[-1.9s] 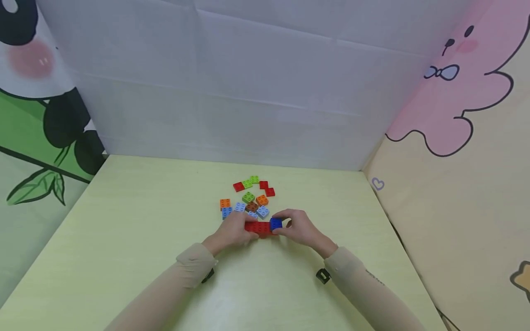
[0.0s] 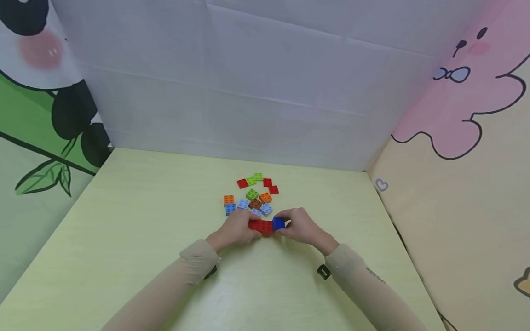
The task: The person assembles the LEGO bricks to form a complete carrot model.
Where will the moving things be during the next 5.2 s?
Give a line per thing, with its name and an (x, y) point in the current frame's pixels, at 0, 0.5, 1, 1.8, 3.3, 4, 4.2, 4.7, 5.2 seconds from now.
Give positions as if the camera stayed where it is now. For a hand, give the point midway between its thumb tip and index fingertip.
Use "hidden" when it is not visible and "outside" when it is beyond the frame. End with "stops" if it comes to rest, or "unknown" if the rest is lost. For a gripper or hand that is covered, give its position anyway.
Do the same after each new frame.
left hand: (255, 228) (255, 227) (256, 227) (255, 227) (246, 217) (226, 211) stops

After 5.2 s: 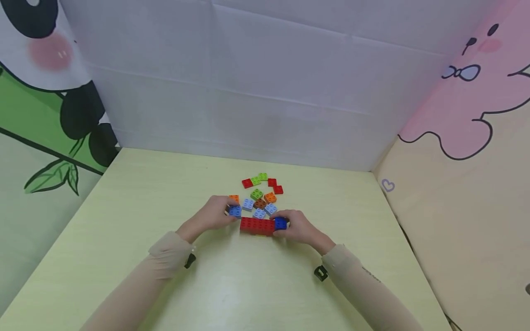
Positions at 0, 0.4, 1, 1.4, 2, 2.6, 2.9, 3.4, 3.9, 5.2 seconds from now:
medium blue LEGO brick: (235, 211) (243, 218) stops
left hand: (233, 213) (240, 218) (243, 219) (244, 219) (245, 220) (245, 221) (245, 221) (245, 221) (245, 215) (231, 199)

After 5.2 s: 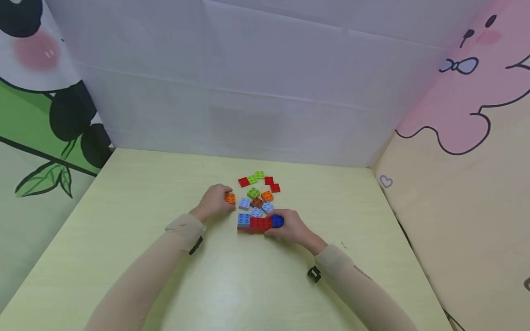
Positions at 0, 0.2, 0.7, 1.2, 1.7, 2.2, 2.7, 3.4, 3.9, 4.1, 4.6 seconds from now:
orange LEGO brick: (230, 198) (230, 198) (235, 197) (251, 205) (256, 217) (255, 219) stops
left hand: (227, 199) (227, 200) (231, 198) (248, 207) (253, 219) (251, 222) stops

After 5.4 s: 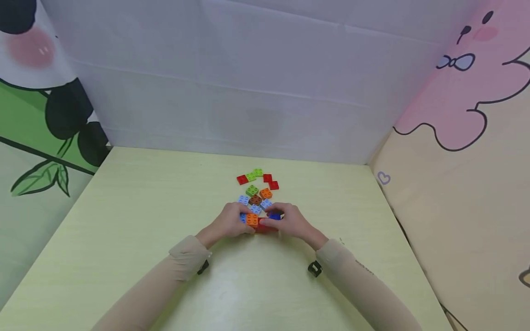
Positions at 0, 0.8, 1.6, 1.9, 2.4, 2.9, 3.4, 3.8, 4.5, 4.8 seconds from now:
light blue LEGO brick: (266, 204) (266, 204) (266, 204) (270, 203) (269, 204) (262, 215) (261, 221) stops
right hand: (256, 215) (260, 203) (257, 206) (261, 204) (260, 204) (254, 216) (252, 222) stops

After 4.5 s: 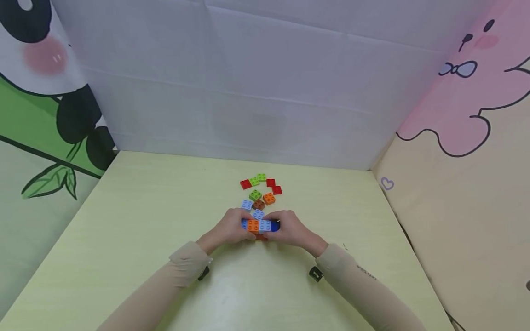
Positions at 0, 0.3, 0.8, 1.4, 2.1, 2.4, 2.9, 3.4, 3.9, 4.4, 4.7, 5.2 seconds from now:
light blue LEGO brick: (258, 214) (258, 214) (258, 214) (258, 214) (258, 214) (258, 214) (258, 214) (258, 214) (258, 214) (264, 213) (270, 213) (274, 211)
right hand: (255, 227) (255, 228) (254, 229) (254, 229) (254, 229) (254, 229) (259, 209) (256, 212) (253, 214) (260, 215) (266, 214) (268, 212)

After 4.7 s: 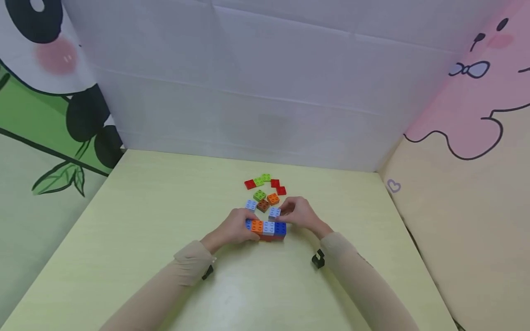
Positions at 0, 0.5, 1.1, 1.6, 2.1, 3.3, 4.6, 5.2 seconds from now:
light blue LEGO brick: (274, 213) (279, 212) (278, 221) stops
left hand: (254, 230) (255, 230) (255, 230) (255, 230) (255, 230) (255, 230) (252, 225) (244, 202)
right hand: (270, 214) (272, 212) (271, 221) (270, 223) (270, 224) (267, 227) stops

